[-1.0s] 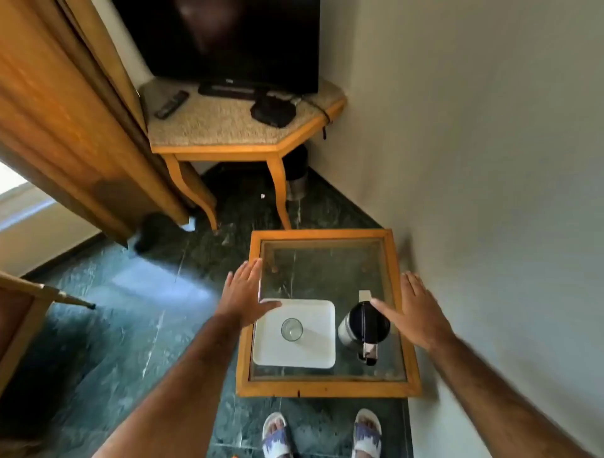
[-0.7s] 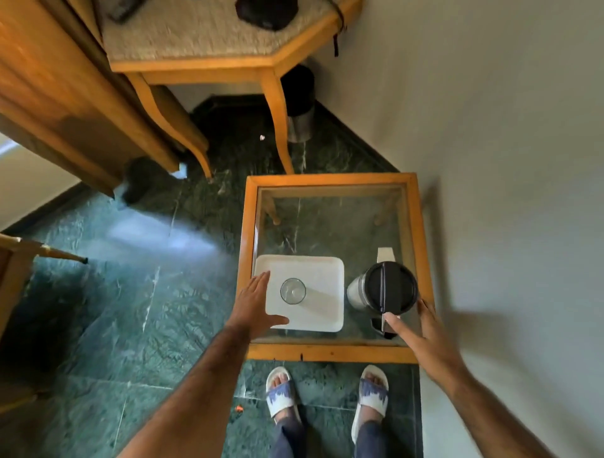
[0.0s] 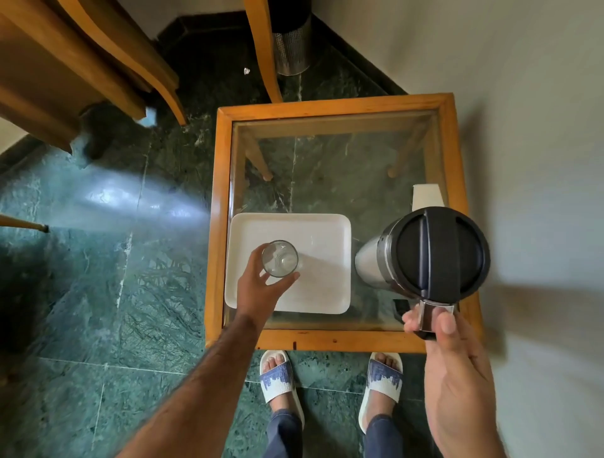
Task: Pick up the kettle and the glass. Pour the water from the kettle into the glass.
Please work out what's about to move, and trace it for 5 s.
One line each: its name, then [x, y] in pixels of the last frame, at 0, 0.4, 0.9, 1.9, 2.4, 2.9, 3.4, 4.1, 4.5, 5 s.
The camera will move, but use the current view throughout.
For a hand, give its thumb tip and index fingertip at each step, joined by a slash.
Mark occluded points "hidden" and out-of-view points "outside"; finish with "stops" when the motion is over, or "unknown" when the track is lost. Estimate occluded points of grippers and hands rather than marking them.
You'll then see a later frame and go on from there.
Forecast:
steel kettle with black lid: [420, 257] [441, 254] [585, 214] hidden hidden hidden hidden hidden hidden hidden
clear drinking glass: [280, 259] [283, 250] [277, 195] hidden hidden hidden hidden hidden hidden hidden
left hand: [299, 278]/[276, 248] [300, 269]/[278, 239] [314, 241]/[279, 176] unknown
right hand: [447, 317]/[414, 317] [506, 288]/[509, 318] outside unknown

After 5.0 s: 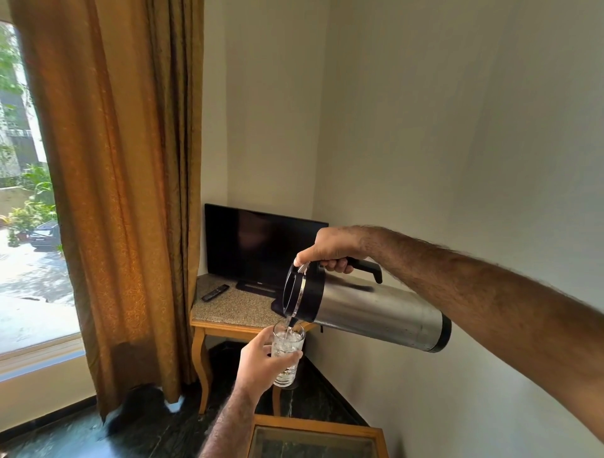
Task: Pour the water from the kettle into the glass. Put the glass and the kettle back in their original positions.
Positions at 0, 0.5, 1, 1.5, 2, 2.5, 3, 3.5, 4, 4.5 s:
steel kettle with black lid: [368, 308] [365, 311] [365, 314] [352, 334] [355, 373] [364, 447] outside outside outside outside
clear drinking glass: [287, 355] [287, 351] [289, 351] [289, 345] [290, 369] [290, 451] outside outside outside outside
left hand: [300, 357]/[289, 334] [302, 354]/[289, 329] [302, 354]/[289, 330] [302, 350]/[287, 325] [304, 383]/[286, 357] outside/[290, 438] outside outside outside outside
right hand: [296, 263]/[323, 263] [299, 263]/[325, 263] [303, 264]/[330, 265] [335, 253]/[355, 287] [376, 338]/[375, 354] [396, 449]/[385, 450] outside outside outside outside

